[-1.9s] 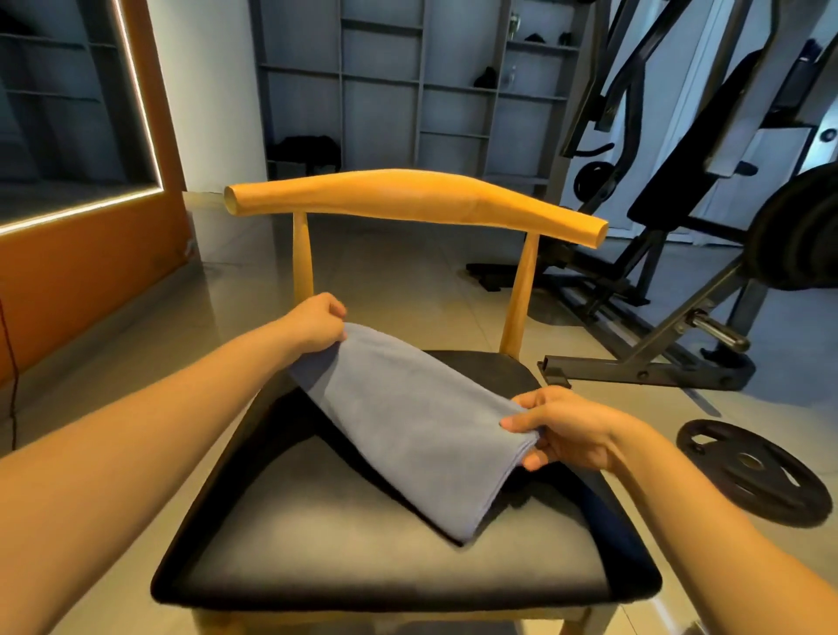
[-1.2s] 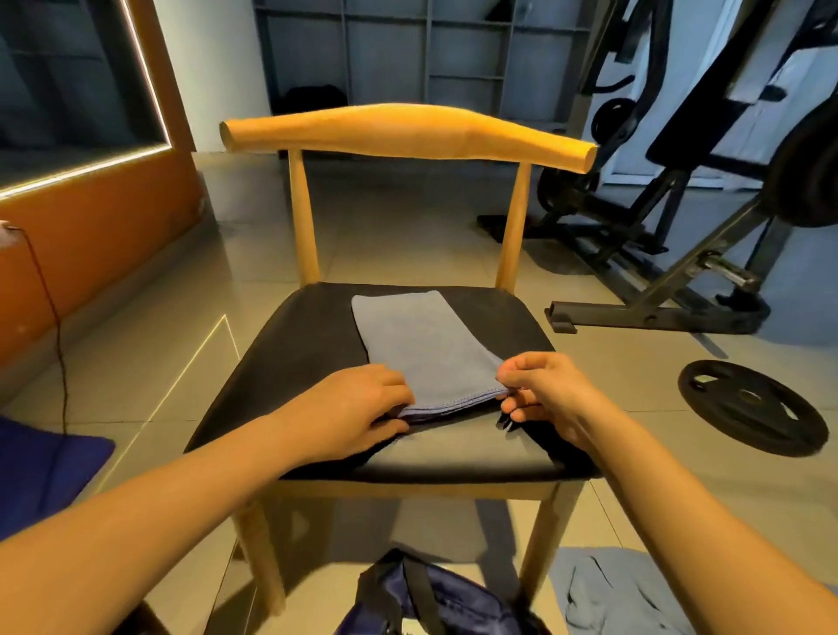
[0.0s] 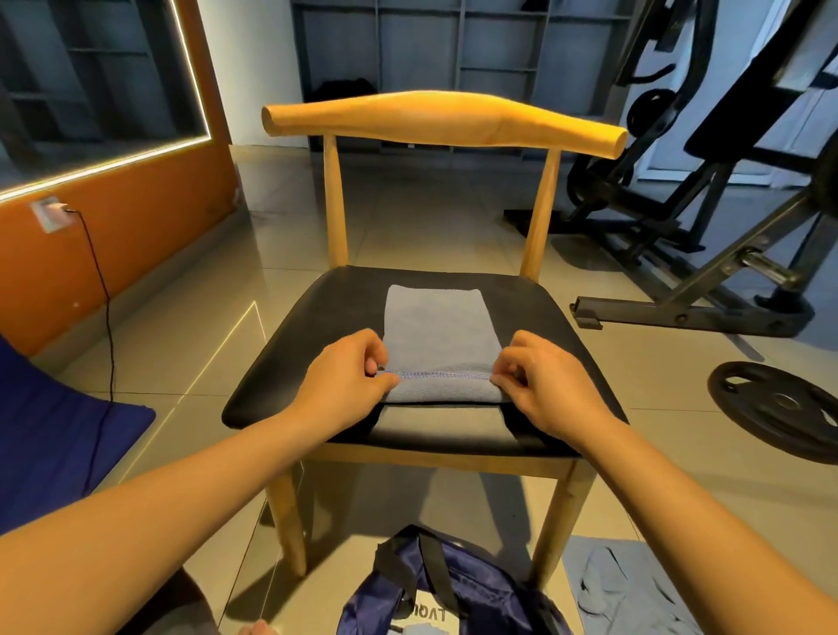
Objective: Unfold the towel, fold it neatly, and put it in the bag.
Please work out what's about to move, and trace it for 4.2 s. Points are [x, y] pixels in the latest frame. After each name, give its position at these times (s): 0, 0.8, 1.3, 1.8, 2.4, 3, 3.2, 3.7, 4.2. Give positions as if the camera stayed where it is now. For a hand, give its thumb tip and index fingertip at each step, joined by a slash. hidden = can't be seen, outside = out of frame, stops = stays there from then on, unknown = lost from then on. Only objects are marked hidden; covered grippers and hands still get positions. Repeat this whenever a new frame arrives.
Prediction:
blue-grey towel: [440, 344] [444, 353] [446, 354] [446, 351] [451, 346] [448, 334] [452, 329] [446, 324] [452, 345]
left hand: [396, 372]/[386, 369] [397, 358]/[383, 364] [397, 356]/[389, 372] [411, 371]/[401, 352] [432, 355]/[422, 343] [429, 329]/[434, 325] [436, 337]/[439, 312] [437, 316]/[437, 321] [448, 344]/[434, 352]
right hand: [491, 375]/[494, 374] [487, 377]/[491, 377] [486, 379]/[509, 400] [481, 375]/[489, 377] [486, 337]/[484, 346] [466, 327]/[465, 318] [467, 320]/[462, 322] [462, 312]/[455, 313] [480, 333]/[469, 326]

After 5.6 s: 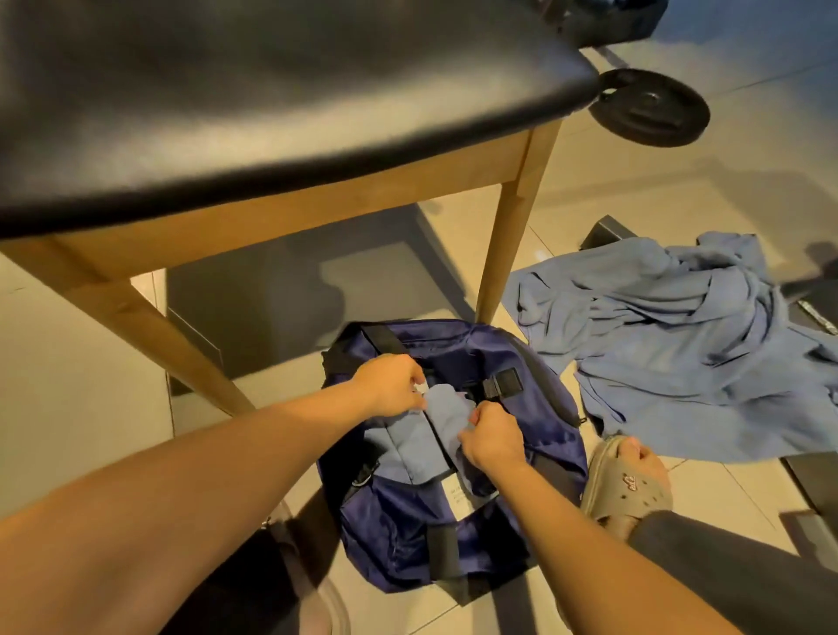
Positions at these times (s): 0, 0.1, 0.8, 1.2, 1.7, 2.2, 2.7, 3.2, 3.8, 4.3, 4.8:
blue-grey towel: [448, 419] [447, 420] [457, 437] [463, 440] [468, 439] [456, 426] stops
blue-grey towel: hidden hidden hidden hidden hidden hidden hidden hidden hidden [695, 394] [739, 378]
navy duffel bag: [448, 456] [448, 457] [443, 452] [440, 450] [446, 454] [451, 458] [447, 450] [443, 451] [456, 455] [486, 439] [487, 432]
left hand: [426, 401]/[420, 384] [428, 413]/[412, 399] [465, 449]/[432, 404] [475, 457]/[433, 412] [478, 460]/[433, 412] [430, 378]/[422, 369] [433, 336]/[430, 348] [450, 320]/[445, 336] [476, 326]/[468, 344] [536, 340]/[519, 345] [639, 296]/[618, 259]
right hand: [467, 432]/[476, 429] [467, 434]/[472, 431] [476, 458]/[473, 436] [511, 472]/[497, 470] [524, 503]/[517, 502] [497, 457]/[487, 440] [454, 452]/[453, 450] [459, 442]/[465, 450] [592, 401]/[611, 414] [631, 382]/[635, 354] [669, 318]/[681, 322]

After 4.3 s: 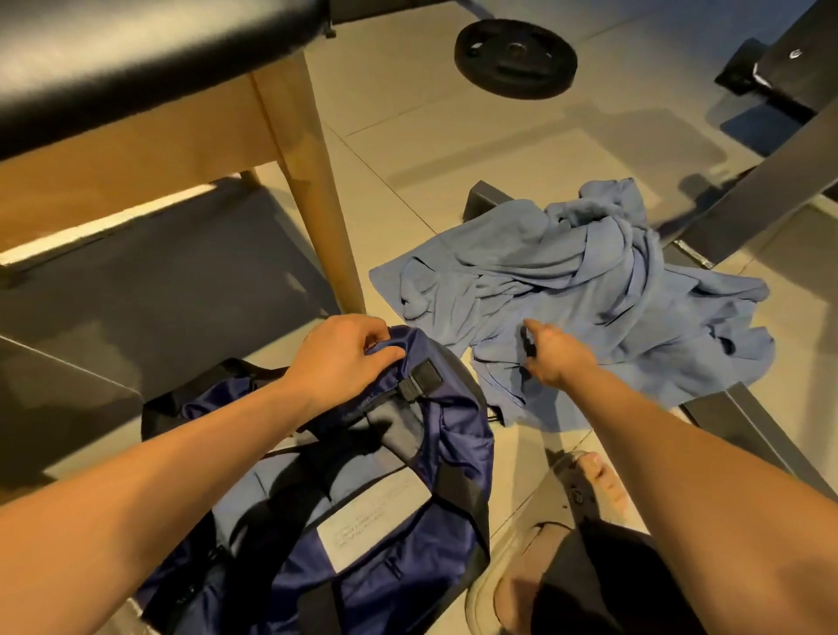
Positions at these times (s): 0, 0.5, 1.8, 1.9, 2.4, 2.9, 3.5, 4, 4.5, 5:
blue-grey towel: [589, 360] [608, 351] hidden hidden hidden hidden hidden hidden outside outside
left hand: [399, 345]/[375, 359] [481, 282]/[461, 238] unknown
right hand: [527, 360]/[529, 328] [530, 295]/[544, 297] unknown

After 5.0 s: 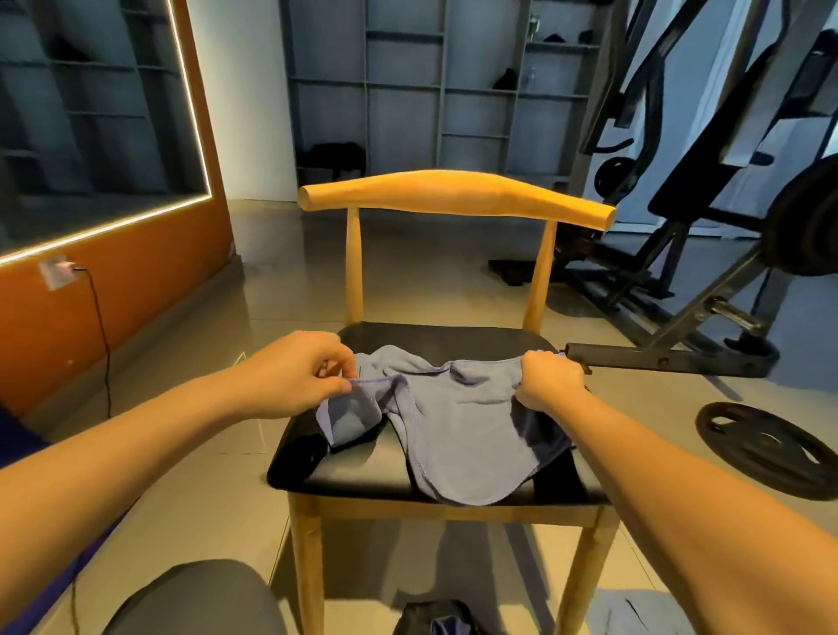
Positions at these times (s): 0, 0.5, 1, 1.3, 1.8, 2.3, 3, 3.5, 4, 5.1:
blue-grey towel: [452, 419] [465, 404] [465, 416] [477, 429] [480, 435] [481, 446] [504, 461] [516, 425] [534, 435] [521, 455]
left hand: [358, 383]/[354, 386] [458, 309]/[471, 317] [499, 292]/[494, 290] [504, 294]/[497, 288] [504, 298]/[503, 295] [512, 310]/[515, 308] [449, 402]/[447, 407] [412, 326]/[417, 323] [441, 399]/[453, 410] [438, 401]/[434, 400]
right hand: [522, 380]/[532, 373] [516, 308]/[514, 316] [503, 304]/[493, 310] [498, 317]/[499, 306] [513, 298]/[504, 310] [508, 318]/[513, 322] [603, 384]/[586, 383] [623, 331]/[607, 331] [615, 315]/[610, 321] [603, 382]/[594, 387]

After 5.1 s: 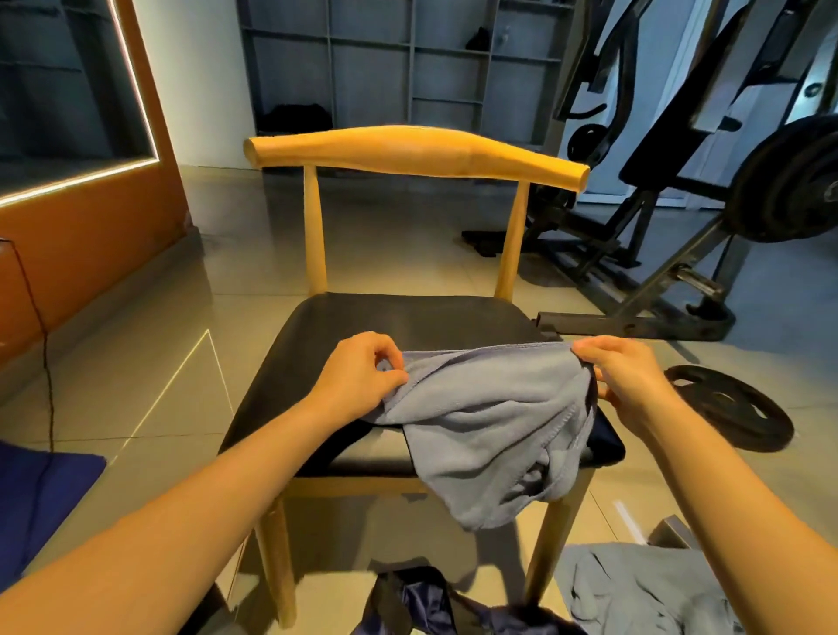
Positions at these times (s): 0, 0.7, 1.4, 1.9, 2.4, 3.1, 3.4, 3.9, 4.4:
blue-grey towel: [491, 426] [498, 430] [459, 310] [442, 275] [434, 314] [577, 420] [589, 410] [584, 350] [473, 320]
left hand: [405, 374]/[400, 373] [402, 385]/[400, 384] [324, 176]/[308, 178] [266, 107]/[262, 110] [269, 116]/[285, 120] [500, 267]/[506, 215] [587, 291]/[599, 295] [419, 304]/[430, 318] [284, 113]/[317, 122]
right hand: [574, 349]/[565, 354] [576, 351]/[567, 354] [605, 152]/[597, 162] [619, 89]/[605, 110] [635, 136]/[627, 162] [568, 157]/[562, 174] [657, 123]/[629, 158] [671, 119]/[655, 139] [689, 103]/[682, 127]

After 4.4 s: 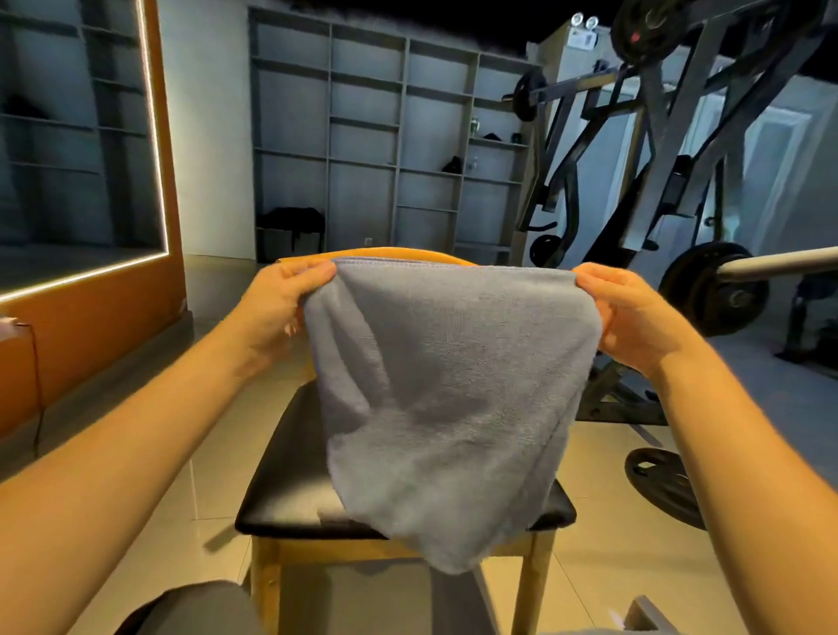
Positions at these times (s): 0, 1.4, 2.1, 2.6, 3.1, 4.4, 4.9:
blue-grey towel: [449, 399] [418, 445] [411, 453] [407, 457] [401, 418] [417, 443] [421, 431]
left hand: [333, 269]/[352, 272] [363, 462]/[347, 470] [305, 492]/[298, 497] [306, 495]/[309, 498] [317, 370]/[324, 370] [397, 378]/[390, 356] [431, 492]/[430, 471]
right hand: [566, 276]/[560, 291] [495, 478]/[513, 494] [513, 504]/[512, 499] [499, 517]/[495, 512] [488, 391]/[486, 392] [468, 452]/[480, 436] [482, 448]/[486, 445]

